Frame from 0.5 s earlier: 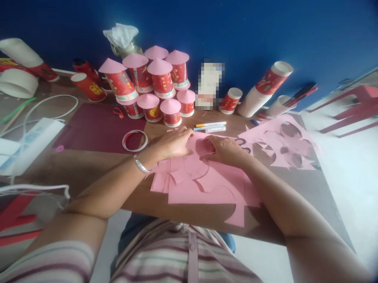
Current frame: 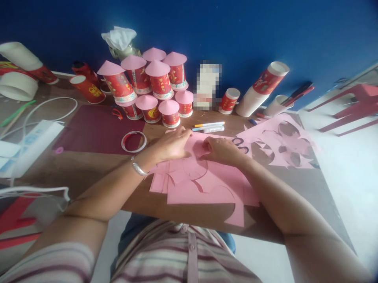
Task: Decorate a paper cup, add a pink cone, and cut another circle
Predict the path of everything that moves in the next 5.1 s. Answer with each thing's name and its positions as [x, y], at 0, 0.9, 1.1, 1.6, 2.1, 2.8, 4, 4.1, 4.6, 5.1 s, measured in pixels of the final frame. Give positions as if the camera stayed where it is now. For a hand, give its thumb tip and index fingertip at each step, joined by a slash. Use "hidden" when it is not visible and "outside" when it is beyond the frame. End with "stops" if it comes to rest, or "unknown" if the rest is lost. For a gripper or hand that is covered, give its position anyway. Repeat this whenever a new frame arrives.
left hand: [188, 154]/[190, 140] [192, 132]/[187, 136] [193, 134]/[187, 139] [196, 139]/[190, 144] [199, 140]/[193, 145] [200, 138]/[195, 144] [198, 139]/[194, 145] [198, 138]/[192, 143] [196, 133]/[189, 141] [199, 136]/[192, 144]
right hand: [201, 157]/[205, 149] [201, 141]/[206, 143] [201, 137]/[206, 141] [199, 140]/[206, 144] [198, 141]/[201, 134] [195, 144]/[198, 134] [195, 143]/[197, 136] [193, 147]/[195, 136] [195, 143]/[198, 132] [192, 146]/[196, 133]

